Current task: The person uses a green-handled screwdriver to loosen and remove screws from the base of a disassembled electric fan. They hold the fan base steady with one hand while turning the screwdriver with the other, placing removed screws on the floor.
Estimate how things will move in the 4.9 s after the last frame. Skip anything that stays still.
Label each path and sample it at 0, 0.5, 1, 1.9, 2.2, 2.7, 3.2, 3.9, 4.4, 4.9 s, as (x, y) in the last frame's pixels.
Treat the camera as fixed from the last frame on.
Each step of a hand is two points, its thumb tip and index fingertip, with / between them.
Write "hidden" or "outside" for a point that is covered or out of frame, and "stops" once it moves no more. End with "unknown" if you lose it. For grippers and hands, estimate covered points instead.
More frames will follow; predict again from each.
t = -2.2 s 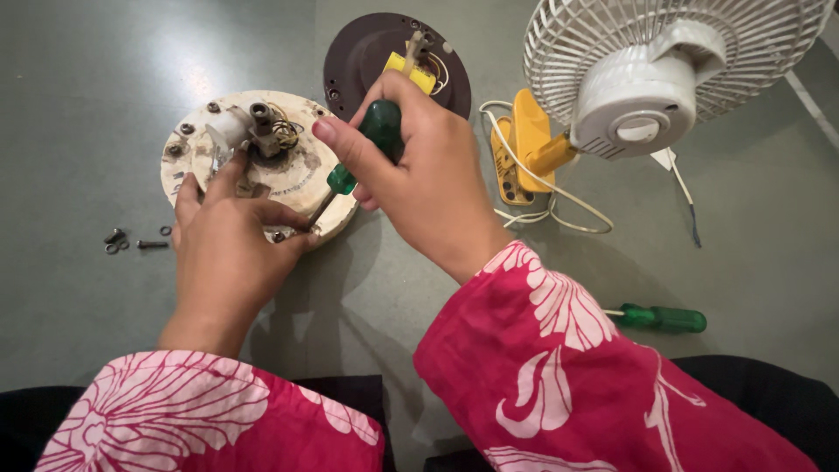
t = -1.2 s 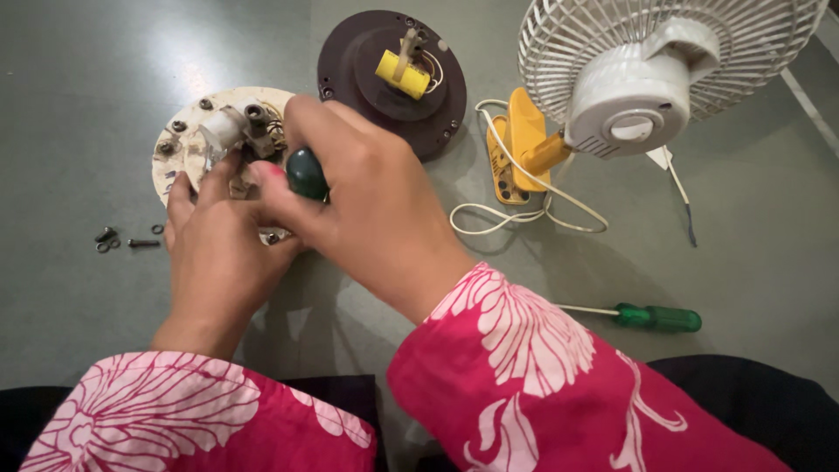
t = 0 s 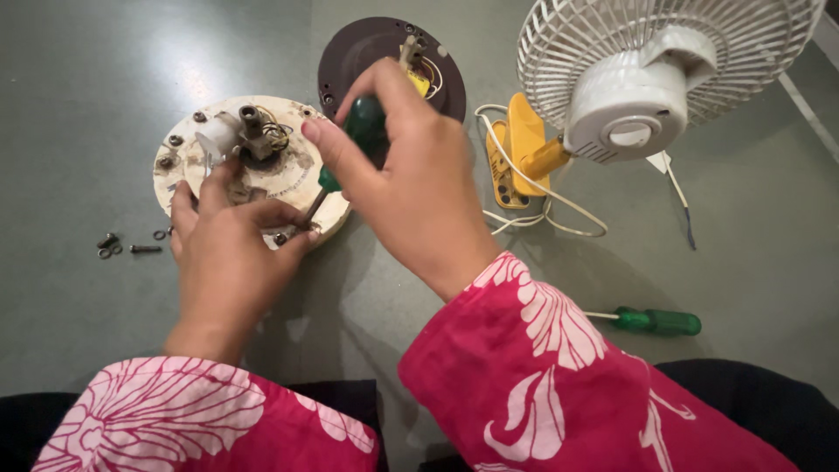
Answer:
left hand: (312, 243)/(300, 218) (310, 241)/(309, 220) (302, 242)/(305, 220) (300, 231)/(292, 220) (300, 233)/(292, 221) (303, 231)/(291, 219) (294, 231)/(288, 220) (295, 229)/(284, 218) (285, 222)/(192, 165) (293, 226)/(191, 165)
right hand: (314, 127)/(354, 117) (320, 115)/(380, 119) (324, 124)/(375, 129) (327, 111)/(357, 98) (335, 107)/(361, 93) (336, 108)/(361, 94) (363, 106)/(375, 90) (355, 100)/(367, 85) (365, 113)/(371, 96) (362, 117)/(368, 100)

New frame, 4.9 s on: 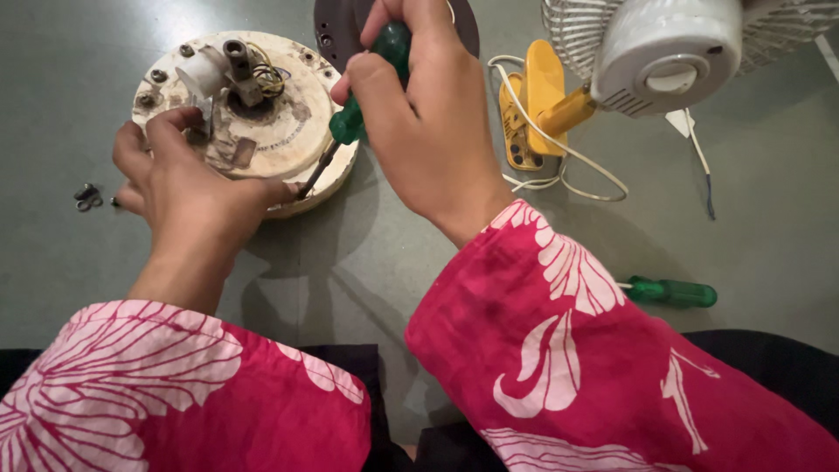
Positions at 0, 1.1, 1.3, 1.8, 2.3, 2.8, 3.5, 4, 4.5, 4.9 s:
green-handled screwdriver: (357, 108) (341, 110) (351, 107) (351, 113) (353, 115) (350, 116) (354, 116) (324, 126) (343, 94) (337, 98)
right hand: (367, 54)/(374, 35) (350, 82)/(346, 57) (321, 58)/(360, 25) (343, 76)/(365, 35) (348, 77)/(369, 48) (348, 81)/(364, 54) (348, 74)/(364, 49) (305, 108)/(330, 40) (335, 53)/(362, 36) (329, 65)/(353, 43)

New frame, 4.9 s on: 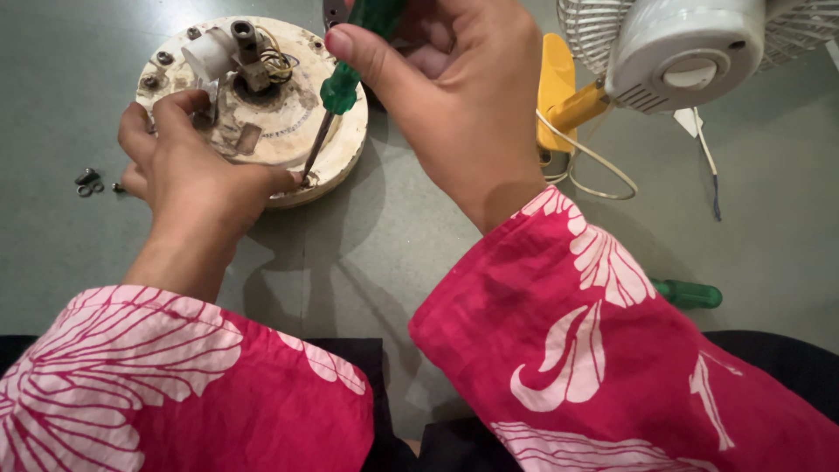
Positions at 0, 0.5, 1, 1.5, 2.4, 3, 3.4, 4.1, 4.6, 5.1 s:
green-handled screwdriver: (346, 79) (327, 91) (319, 96) (311, 93) (303, 104) (300, 114) (303, 92) (308, 95) (315, 92) (315, 91)
left hand: (296, 178)/(193, 102) (301, 181)/(192, 103) (291, 184)/(291, 163) (305, 200)/(293, 173) (303, 201)/(298, 177) (303, 207)/(295, 183) (305, 203)/(294, 185) (307, 204)/(297, 185) (307, 214)/(300, 191) (306, 220)/(299, 191)
right hand: (339, 42)/(364, 20) (317, 70)/(328, 14) (317, 81)/(318, 22) (304, 81)/(295, 16) (280, 77)/(274, 31) (335, 69)/(273, 55) (257, 107)/(264, 40) (268, 69)/(273, 17) (300, 79)/(309, 16) (285, 66)/(296, 18)

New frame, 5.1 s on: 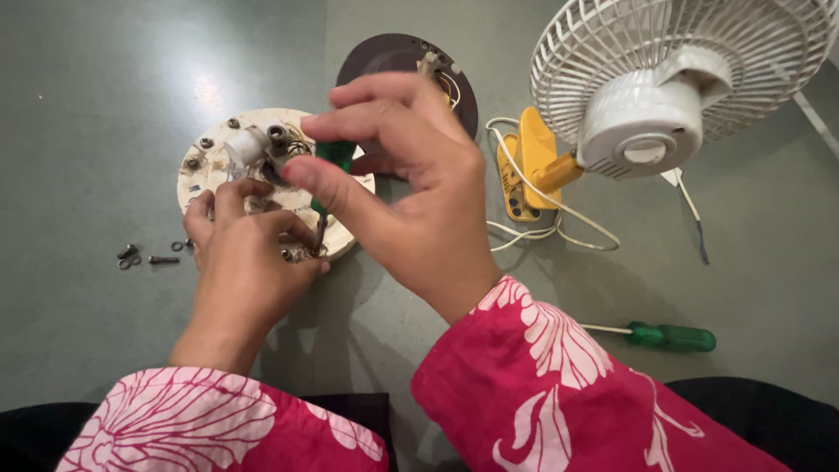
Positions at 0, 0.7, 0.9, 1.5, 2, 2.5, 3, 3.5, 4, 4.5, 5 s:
left hand: (319, 272)/(312, 246) (322, 267)/(310, 240) (322, 267)/(312, 239) (321, 263)/(314, 242) (322, 262)/(313, 241) (321, 261)/(312, 240) (320, 262)/(312, 244) (322, 262)/(311, 241) (325, 263)/(312, 238) (332, 256)/(292, 171) (322, 262)/(310, 211)
right hand: (304, 166)/(313, 128) (332, 134)/(327, 95) (330, 155)/(326, 106) (326, 158)/(327, 117) (351, 129)/(339, 106) (349, 130)/(330, 97) (339, 135)/(329, 98) (348, 130)/(323, 110) (347, 128)/(332, 99) (320, 154)/(331, 110) (319, 148)/(320, 113)

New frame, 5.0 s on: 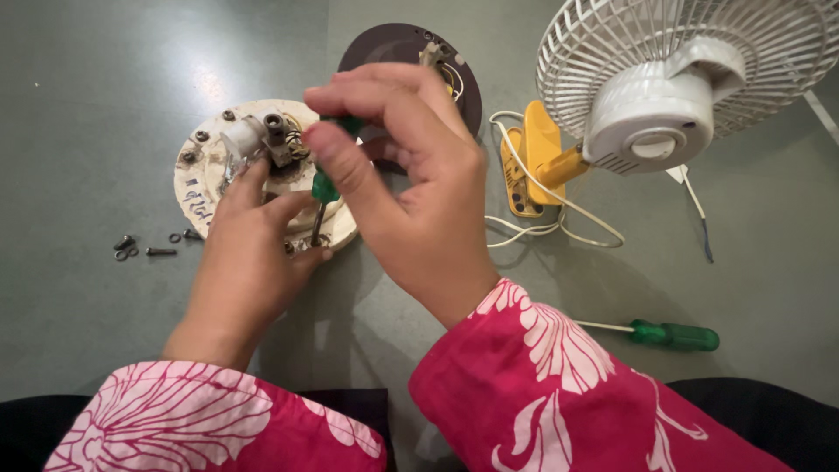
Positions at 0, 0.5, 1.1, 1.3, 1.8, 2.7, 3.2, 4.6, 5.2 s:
left hand: (324, 257)/(313, 205) (324, 256)/(313, 230) stops
right hand: (322, 140)/(324, 103) (337, 132)/(316, 105) (311, 148)/(319, 102) (348, 110)/(341, 67) (354, 133)/(340, 82) (333, 128)/(328, 93) (340, 132)/(337, 89) (347, 115)/(338, 65) (342, 119)/(321, 93)

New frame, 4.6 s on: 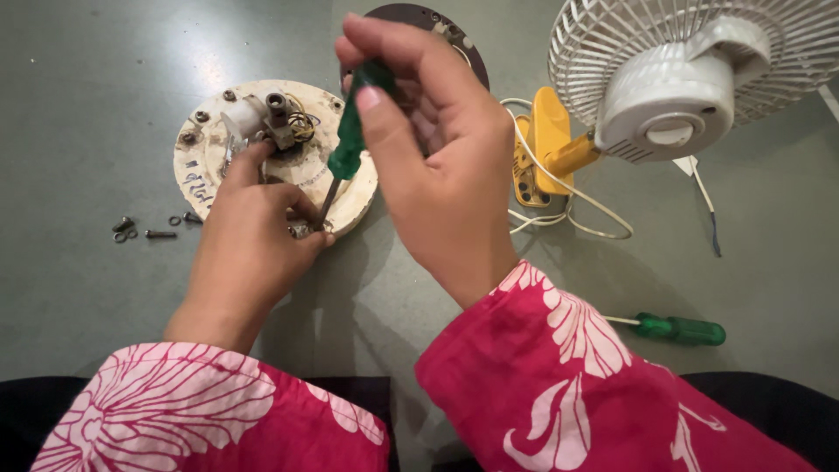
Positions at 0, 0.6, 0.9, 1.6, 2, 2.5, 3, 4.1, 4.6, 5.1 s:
green-handled screwdriver: (350, 142) (337, 144) (336, 142) (329, 140) (361, 123) (372, 120) (361, 150) (373, 144) (375, 139) (382, 132)
small dark metal screw: (319, 227) (319, 226) (316, 226) (314, 223) (320, 218) (285, 192) (160, 227) hidden (188, 230) (188, 230)
left hand: (324, 239)/(313, 216) (322, 237)/(312, 214) (323, 239)/(312, 213) (320, 235)/(311, 211) (328, 226)/(313, 210) (283, 201)/(276, 185) (148, 222)/(132, 217) (304, 238)/(302, 209) (323, 231)/(323, 219) (332, 220)/(336, 206)
right hand: (356, 87)/(348, 34) (350, 92)/(329, 64) (343, 102)/(330, 60) (327, 125)/(326, 62) (384, 92)/(383, 51) (413, 85)/(419, 42) (394, 110)/(398, 72) (409, 105)/(412, 62) (400, 96)/(401, 57) (397, 87)/(404, 37)

